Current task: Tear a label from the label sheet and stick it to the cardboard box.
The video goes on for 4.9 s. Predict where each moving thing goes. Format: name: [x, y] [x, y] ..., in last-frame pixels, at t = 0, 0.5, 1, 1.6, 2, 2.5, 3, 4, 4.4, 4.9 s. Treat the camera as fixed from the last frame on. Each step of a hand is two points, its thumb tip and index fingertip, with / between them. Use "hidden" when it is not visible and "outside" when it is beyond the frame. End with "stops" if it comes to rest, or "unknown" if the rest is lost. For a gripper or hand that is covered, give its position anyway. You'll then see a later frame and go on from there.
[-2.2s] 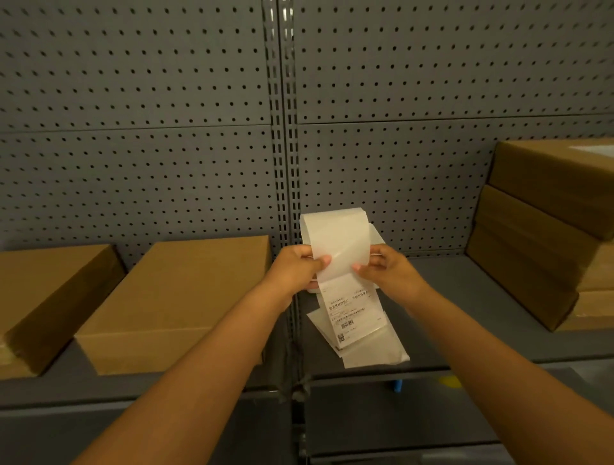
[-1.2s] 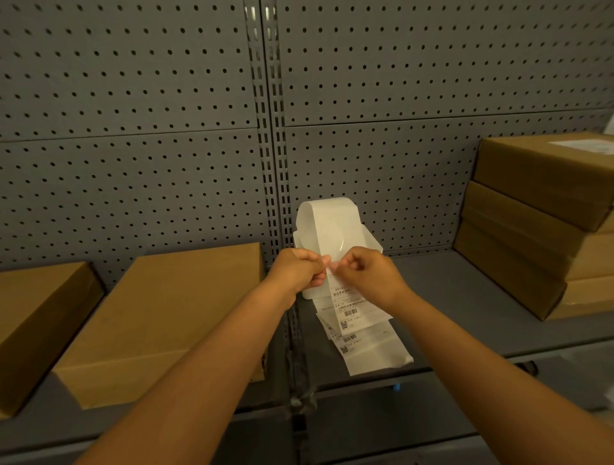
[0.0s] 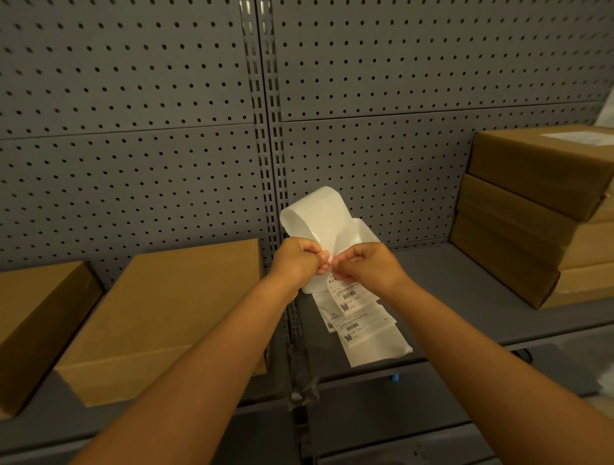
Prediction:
white label sheet strip: [324, 233] [319, 237] [327, 240] [324, 239] [328, 240] [342, 254] [351, 285] stops
white printed shipping label: [352, 290] [350, 273] [365, 263] [399, 271] [418, 278] [441, 292] [363, 274] [248, 256] [192, 255] [154, 260]
left hand: [326, 253]/[327, 253] [307, 245]/[308, 248] [305, 244]/[303, 242] [295, 248]/[298, 251] [300, 249]/[301, 252] [314, 261]/[317, 271] [348, 238]/[339, 255] [214, 247]/[216, 249] [153, 255]/[156, 255] [116, 258]/[118, 258]
right hand: [334, 263]/[334, 266] [357, 264]/[355, 266] [395, 267]/[388, 269] [445, 280]/[438, 282] [467, 285]/[461, 288] [459, 271]/[454, 271] [387, 248]/[381, 248] [271, 253]/[287, 259] [226, 249]/[229, 256] [193, 256]/[189, 263]

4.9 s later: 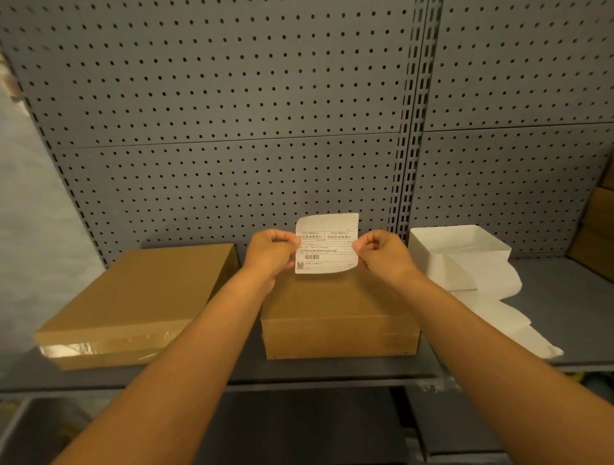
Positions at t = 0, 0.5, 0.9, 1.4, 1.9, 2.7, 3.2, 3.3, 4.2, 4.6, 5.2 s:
white printed shipping label: [326, 244] [334, 258] [336, 264] stops
left hand: [297, 239]/[298, 239] [306, 256]/[307, 257] [310, 260]/[310, 262] [310, 262]/[311, 264] [311, 264]/[306, 265] [323, 259]/[326, 263] [308, 264]/[309, 269] [304, 262]/[305, 269] [323, 284]/[327, 281] [311, 282]/[312, 278] [310, 270]/[310, 271]
right hand: [355, 243]/[356, 248] [360, 252]/[367, 261] [361, 260]/[366, 265] [362, 260]/[368, 267] [360, 264]/[370, 255] [341, 262]/[339, 267] [349, 259]/[351, 267] [355, 256]/[358, 265] [353, 284]/[345, 278] [374, 282]/[364, 280] [365, 269]/[360, 270]

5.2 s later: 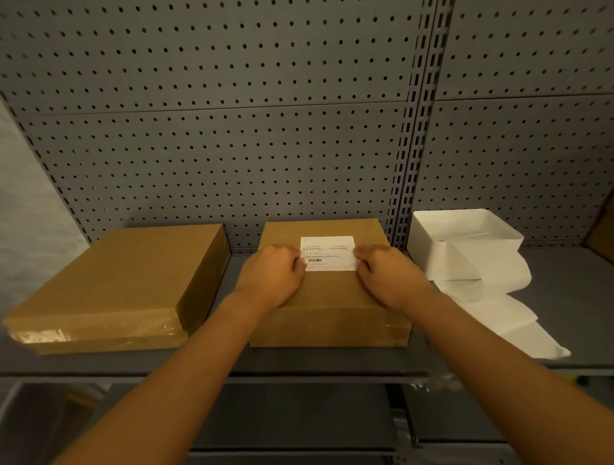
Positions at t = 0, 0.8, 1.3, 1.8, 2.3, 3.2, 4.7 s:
left hand: [300, 256]/[301, 256] [315, 252]/[314, 234] [318, 254]/[318, 230] [318, 252]/[307, 228] [325, 263]/[322, 235] [324, 278]/[325, 254] [327, 268]/[317, 233]
right hand: [359, 257]/[355, 257] [329, 253]/[333, 233] [329, 253]/[332, 230] [329, 251]/[341, 227] [325, 265]/[321, 239] [339, 270]/[339, 257] [330, 266]/[330, 231]

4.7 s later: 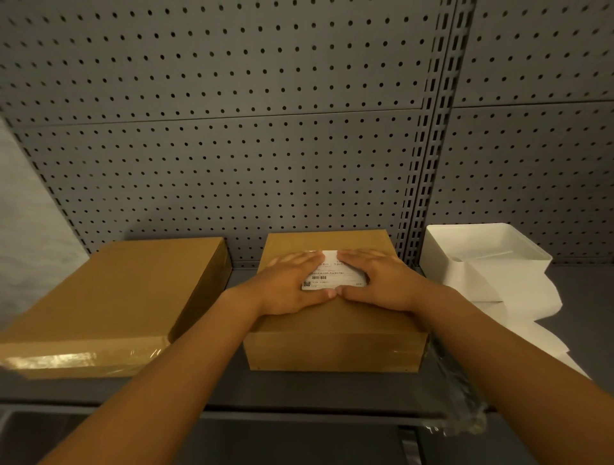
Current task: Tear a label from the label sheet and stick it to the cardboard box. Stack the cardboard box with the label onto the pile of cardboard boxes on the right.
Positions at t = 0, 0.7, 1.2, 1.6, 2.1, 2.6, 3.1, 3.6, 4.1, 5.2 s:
white printed shipping label: [331, 269] [334, 271] [331, 258] [333, 209] [455, 132] outside outside outside outside outside
brown cardboard box: [334, 300] [333, 300] [331, 283] [332, 228] [411, 154] [593, 77] outside outside outside outside
left hand: [333, 291]/[323, 250] [286, 272]/[261, 256] [278, 267]/[263, 252] [262, 227]/[238, 196] [354, 162]/[299, 106] outside outside outside outside outside
right hand: [336, 288]/[336, 248] [372, 277]/[397, 265] [381, 268]/[400, 244] [401, 231]/[436, 194] [568, 166]/outside outside outside outside outside outside

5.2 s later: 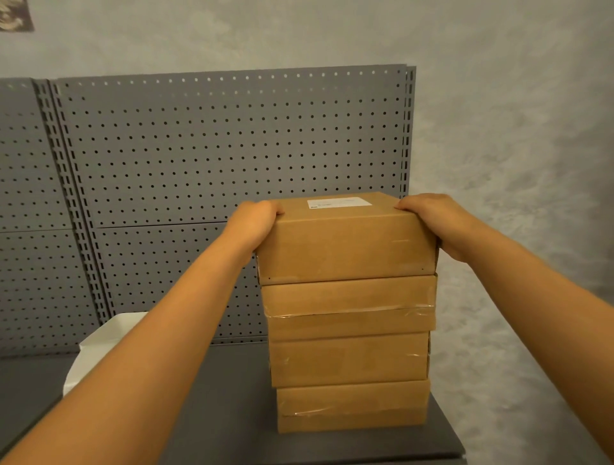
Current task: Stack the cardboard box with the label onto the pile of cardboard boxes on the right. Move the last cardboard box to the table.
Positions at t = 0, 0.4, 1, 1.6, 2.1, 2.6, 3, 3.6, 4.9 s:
white printed shipping label: [339, 202] [323, 203] [323, 203] hidden hidden hidden hidden hidden hidden
brown cardboard box: [345, 235] [174, 241] stops
left hand: [281, 206]/[276, 215] [268, 187]/[266, 168] [64, 316]/[84, 275] outside outside outside outside outside outside
right hand: [395, 201]/[394, 206] [333, 172]/[334, 145] [139, 307]/[124, 267] [5, 338]/[2, 299] outside outside outside outside outside/[32, 362]

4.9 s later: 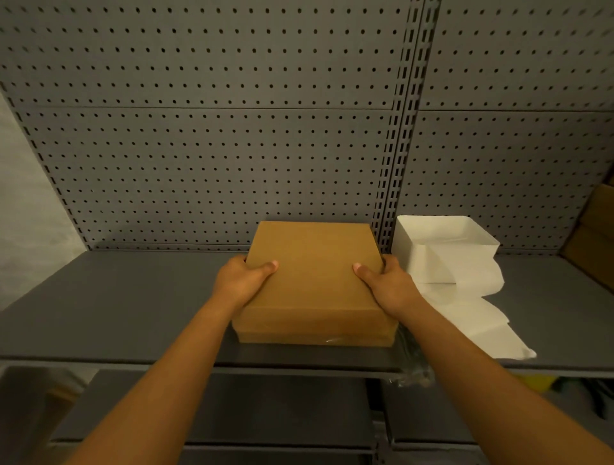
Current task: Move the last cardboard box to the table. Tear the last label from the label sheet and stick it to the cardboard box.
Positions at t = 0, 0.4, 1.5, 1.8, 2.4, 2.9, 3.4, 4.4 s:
white label sheet strip: [468, 280] [468, 280] [461, 273] [462, 260] [463, 241] [454, 234] [456, 240] [448, 231]
left hand: [277, 259]/[266, 263] [279, 259]/[257, 251] [453, 293]/[441, 272] [448, 266]/[442, 265] [457, 225]/[448, 235] [454, 242]/[442, 249] [454, 238]/[445, 245] [452, 235]/[453, 237]
right hand: [357, 261]/[376, 256] [354, 259]/[381, 244] [486, 270]/[490, 272] [496, 229]/[493, 231] [489, 249]/[482, 248] [482, 244]/[483, 243] [496, 226]/[510, 225] [453, 243]/[460, 248]

